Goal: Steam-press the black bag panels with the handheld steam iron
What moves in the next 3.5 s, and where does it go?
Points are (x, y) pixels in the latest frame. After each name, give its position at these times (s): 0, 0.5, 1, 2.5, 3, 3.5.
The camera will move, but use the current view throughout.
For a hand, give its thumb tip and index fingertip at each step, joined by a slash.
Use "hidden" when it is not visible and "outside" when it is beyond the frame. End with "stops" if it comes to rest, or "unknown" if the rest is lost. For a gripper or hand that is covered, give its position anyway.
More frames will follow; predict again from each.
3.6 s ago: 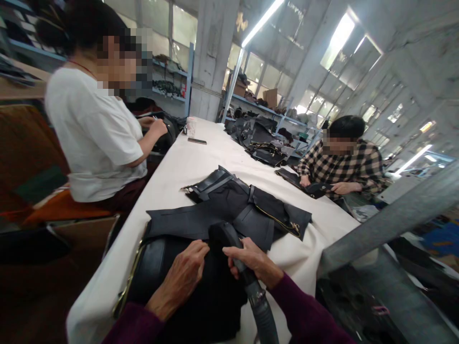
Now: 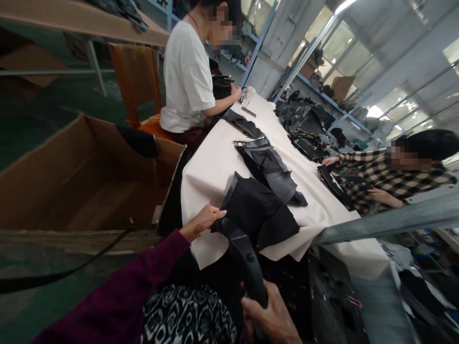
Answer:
black handheld steam iron: (245, 260) (235, 243) (239, 248) hidden (269, 187) (280, 174)
black bag panel with gold zipper: (258, 212) (252, 204) (255, 207) (250, 152) (233, 159) (233, 155)
left hand: (228, 211)/(219, 222) (228, 210)/(222, 222) (231, 211)/(227, 222) (242, 186)/(236, 198) (247, 156)/(248, 158) (253, 157)/(256, 156)
right hand: (242, 299)/(243, 288) (231, 264)/(230, 257) (234, 271)/(233, 264) unknown

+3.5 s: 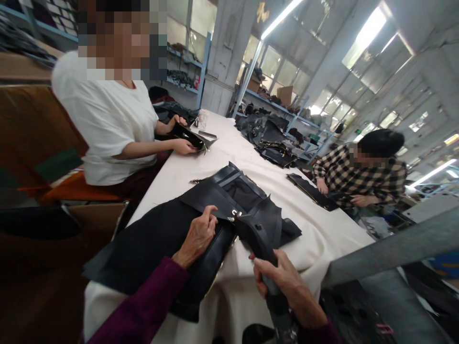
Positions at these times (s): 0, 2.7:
black bag panel with gold zipper: (169, 248) outside
left hand: (215, 218)/(219, 210) outside

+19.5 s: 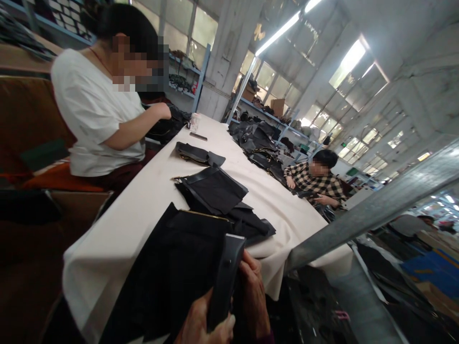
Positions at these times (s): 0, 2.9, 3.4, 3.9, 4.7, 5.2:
black handheld steam iron: hidden (186, 244) (192, 235) (174, 241) (164, 266) (146, 273)
black bag panel with gold zipper: (179, 272) hidden (180, 253) (201, 272) (210, 290) (287, 225)

